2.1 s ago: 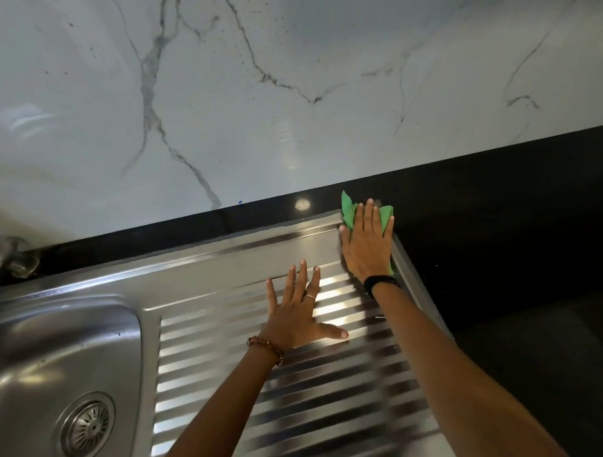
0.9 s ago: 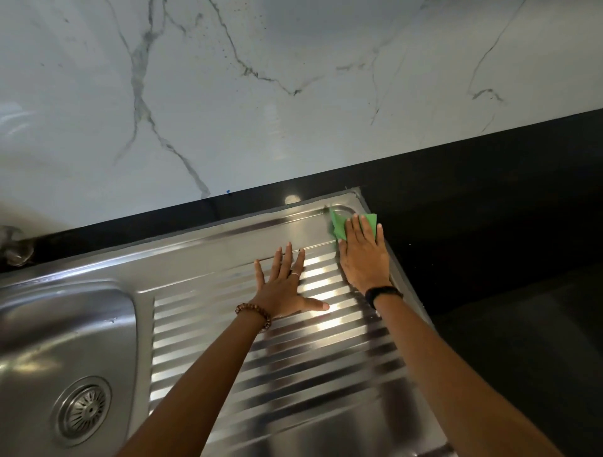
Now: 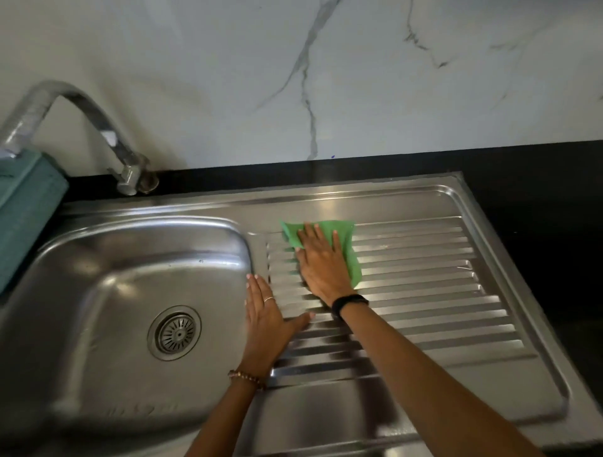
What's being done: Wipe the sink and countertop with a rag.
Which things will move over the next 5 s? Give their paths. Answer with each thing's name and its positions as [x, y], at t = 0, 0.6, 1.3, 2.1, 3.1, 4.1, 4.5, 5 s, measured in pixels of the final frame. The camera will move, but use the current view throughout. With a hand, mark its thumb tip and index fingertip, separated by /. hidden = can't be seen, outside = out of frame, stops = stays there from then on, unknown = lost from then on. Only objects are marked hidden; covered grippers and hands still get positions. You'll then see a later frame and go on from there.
green cleaning rag: [325, 244] [328, 252] [500, 278] [482, 264] [271, 269] [497, 287] [469, 262] [313, 276]
left hand: [314, 308]/[255, 270] [338, 310]/[285, 284] [490, 337]/[436, 273] [465, 329]/[430, 272] [334, 365]/[288, 306] [488, 362]/[440, 296] [410, 356]/[363, 296] [304, 374]/[244, 328]
right hand: [300, 248]/[300, 227] [303, 266]/[293, 244] [490, 294]/[478, 264] [473, 276]/[469, 250] [257, 282]/[246, 263] [485, 304]/[488, 274] [451, 268]/[458, 245] [294, 288]/[301, 257]

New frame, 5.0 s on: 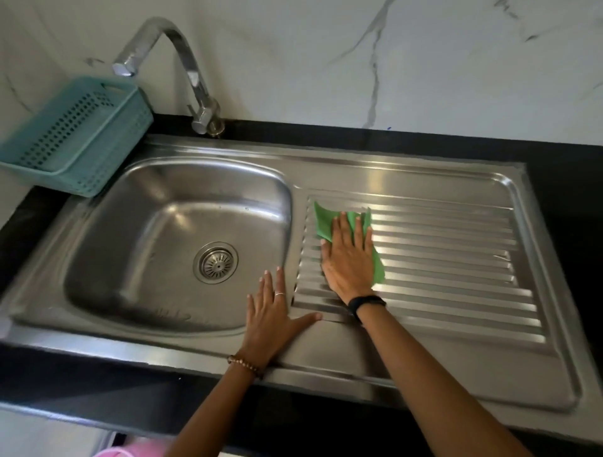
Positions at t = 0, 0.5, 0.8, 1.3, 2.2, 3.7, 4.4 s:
green cleaning rag: [345, 232] [334, 251] [469, 263] [546, 315] [518, 287] [535, 313] [305, 272]
left hand: [320, 311]/[276, 263] [337, 314]/[292, 268] [460, 351]/[410, 286] [497, 374]/[450, 294] [390, 343]/[367, 287] [436, 372]/[406, 308] [355, 355]/[291, 307]
right hand: [325, 238]/[337, 213] [318, 266]/[316, 239] [448, 273]/[450, 246] [527, 327]/[535, 295] [497, 294]/[510, 267] [510, 323]/[526, 294] [292, 292]/[291, 260]

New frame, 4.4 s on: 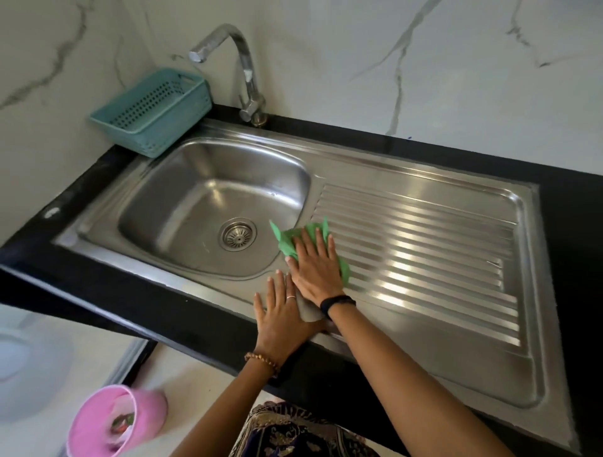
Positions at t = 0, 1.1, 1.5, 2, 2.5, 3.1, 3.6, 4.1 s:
green cleaning rag: [305, 242] [527, 351] [521, 305] [390, 274] [293, 259] [499, 326] [531, 360] [492, 357]
left hand: [333, 317]/[287, 268] [437, 374]/[420, 316] [418, 358]/[399, 297] [307, 317]/[271, 270] [311, 319]/[264, 266] [447, 404]/[443, 339] [440, 408]/[440, 349] [359, 349]/[351, 304]
right hand: [290, 255]/[296, 231] [510, 371]/[527, 341] [504, 318]/[524, 292] [375, 292]/[387, 265] [294, 282]/[287, 258] [489, 347]/[487, 312] [529, 383]/[525, 346] [493, 374]/[487, 340]

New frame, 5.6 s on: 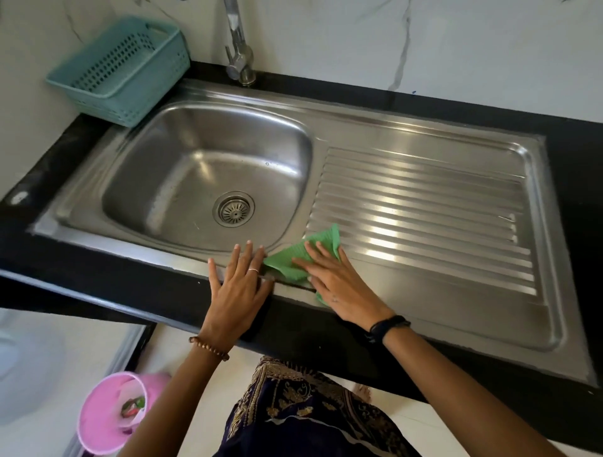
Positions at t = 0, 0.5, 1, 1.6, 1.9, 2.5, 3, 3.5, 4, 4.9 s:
green cleaning rag: [303, 256] [300, 234] [266, 262] [287, 269] [262, 268] [155, 245] [107, 234] [107, 202] [139, 217] [155, 157]
teal plastic storage basket: [122, 71] [122, 71] [122, 71] [122, 71] [122, 71] [122, 71] [122, 71] [122, 71] [122, 71] [112, 52]
left hand: [270, 275]/[260, 242] [251, 277]/[241, 236] [181, 276]/[173, 243] [183, 272]/[176, 245] [170, 264]/[173, 243] [111, 232]/[125, 216] [84, 212]/[88, 183] [42, 194]/[58, 171] [97, 149]/[95, 117] [124, 75]/[113, 34]
right hand: [310, 275]/[294, 254] [292, 257]/[282, 235] [266, 280]/[254, 267] [283, 290]/[275, 270] [253, 285]/[246, 269] [148, 255]/[146, 243] [97, 242]/[107, 233] [69, 191]/[75, 185] [97, 190]/[104, 184] [145, 116]/[134, 119]

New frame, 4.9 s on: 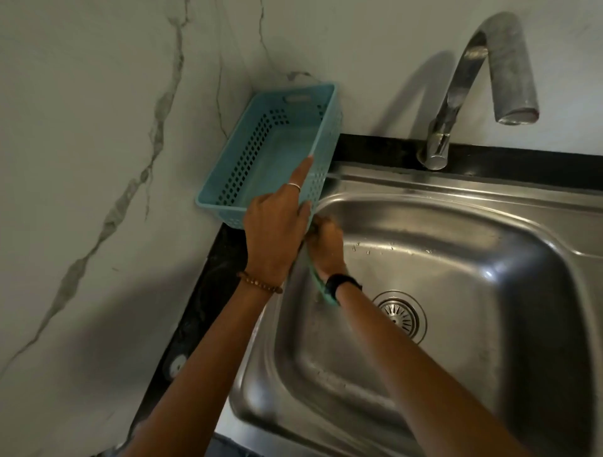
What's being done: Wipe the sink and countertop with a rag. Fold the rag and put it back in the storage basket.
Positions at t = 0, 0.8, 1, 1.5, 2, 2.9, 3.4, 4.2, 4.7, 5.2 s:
green cleaning rag: [324, 285] [405, 196] [376, 196] [532, 215] [582, 350] [318, 422] [332, 398] [368, 339] [394, 362] [409, 315]
teal plastic storage basket: [273, 155] [270, 167] stops
left hand: [311, 200]/[304, 149] [352, 236]/[368, 197] [373, 232]/[381, 183] [417, 241]/[437, 192] [438, 436]/[442, 348] [269, 375]/[282, 345] [281, 309]/[336, 313] [361, 296]/[340, 323] [342, 343]/[356, 321] [342, 308]/[362, 264]
right hand: [306, 227]/[295, 233] [406, 197]/[403, 188] [370, 193]/[372, 189] [530, 222]/[538, 210] outside [297, 399]/[310, 400] unknown

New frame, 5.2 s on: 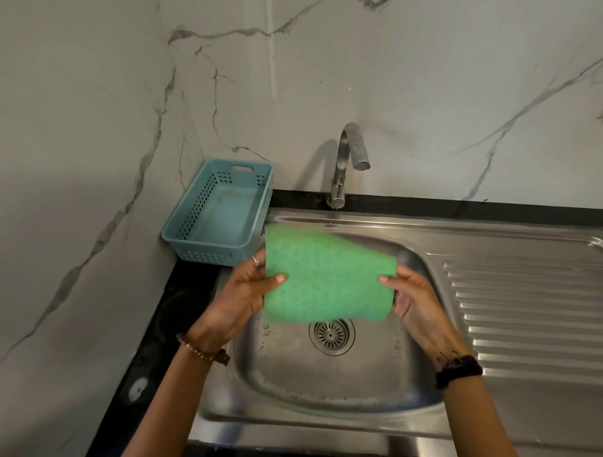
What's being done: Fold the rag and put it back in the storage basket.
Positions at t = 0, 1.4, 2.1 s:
green cleaning rag: [328, 277] [235, 196] [231, 202]
left hand: [287, 279]/[296, 250] [202, 210]/[201, 186] [238, 207]/[237, 211]
right hand: [375, 281]/[366, 266] [256, 165]/[259, 144] [252, 195]/[245, 189]

